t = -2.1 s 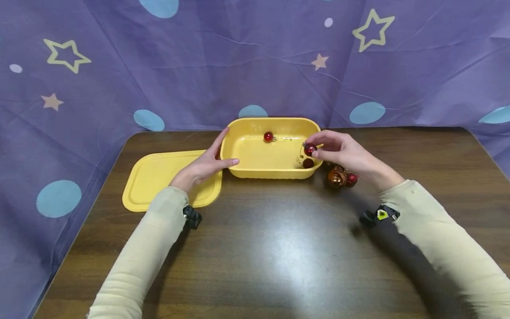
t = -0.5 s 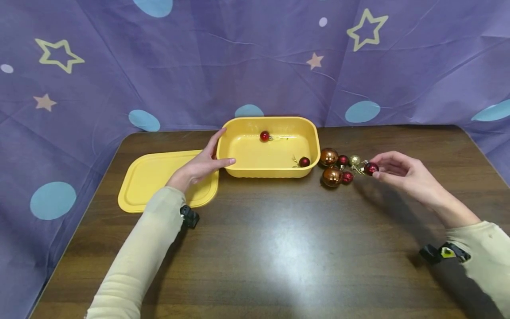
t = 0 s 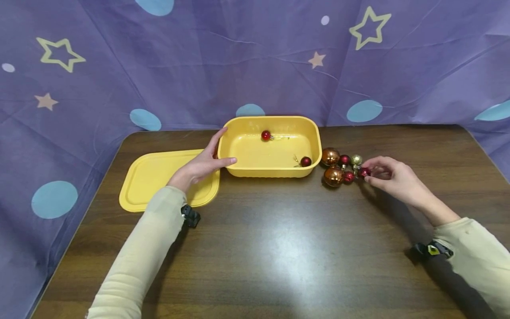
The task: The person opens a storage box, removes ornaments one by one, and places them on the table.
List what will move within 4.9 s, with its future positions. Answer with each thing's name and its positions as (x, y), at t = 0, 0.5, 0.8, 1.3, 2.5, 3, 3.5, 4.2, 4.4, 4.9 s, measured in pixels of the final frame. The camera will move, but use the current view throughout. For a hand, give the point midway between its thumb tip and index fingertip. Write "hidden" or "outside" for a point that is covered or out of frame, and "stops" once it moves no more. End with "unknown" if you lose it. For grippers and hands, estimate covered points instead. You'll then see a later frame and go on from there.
small red ball ornament: (306, 161) (306, 161) (306, 161) (306, 161) (306, 161) hidden hidden (288, 156) (291, 156) (309, 148)
right hand: (359, 173) (356, 175) (358, 174) (359, 172) (286, 147) (277, 163) (274, 166) (278, 159) (280, 161) (297, 151)

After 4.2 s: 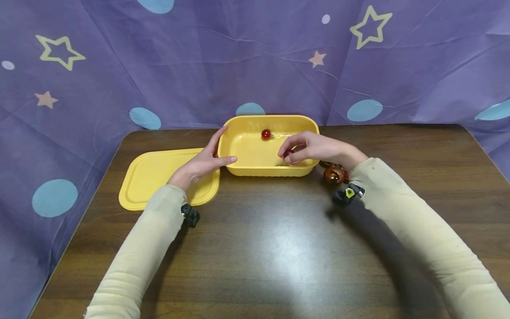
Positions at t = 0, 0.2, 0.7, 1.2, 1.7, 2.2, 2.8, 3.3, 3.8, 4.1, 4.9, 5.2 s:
small red ball ornament: (288, 155) (291, 155) (310, 147) (337, 145) (361, 154) (374, 161) (378, 168) (375, 175) stops
right hand: (278, 158) (280, 160) (297, 150) (325, 145) (350, 153) (365, 161) (371, 168) (368, 173) (373, 168) (380, 159) (308, 148) (288, 155)

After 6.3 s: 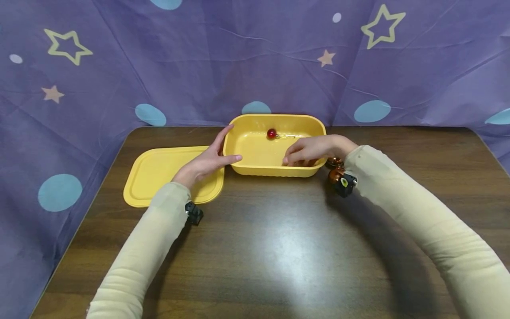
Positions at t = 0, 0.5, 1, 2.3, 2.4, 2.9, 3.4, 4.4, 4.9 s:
gold glitter ball ornament: hidden (288, 159) (298, 147) (355, 147) (359, 147) (384, 150) (392, 165) (385, 165) (391, 175)
right hand: (280, 165) (279, 160) (290, 144) (346, 143) (352, 143) (376, 147) (385, 161) (377, 160) (379, 159)

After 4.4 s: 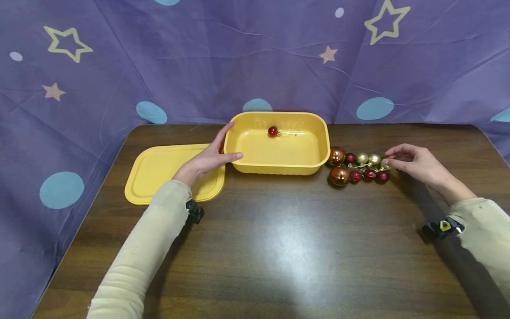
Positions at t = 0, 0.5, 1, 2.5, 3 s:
gold glitter ball ornament: (388, 164) (394, 174) (394, 174) hidden hidden
right hand: (380, 158) (382, 157) (375, 142) (281, 120) (270, 116)

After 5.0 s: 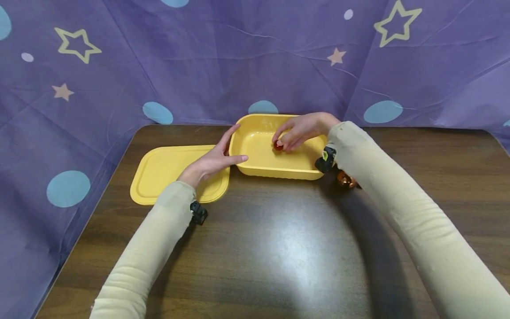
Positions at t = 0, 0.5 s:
shiny red ball ornament: (278, 145) (290, 131)

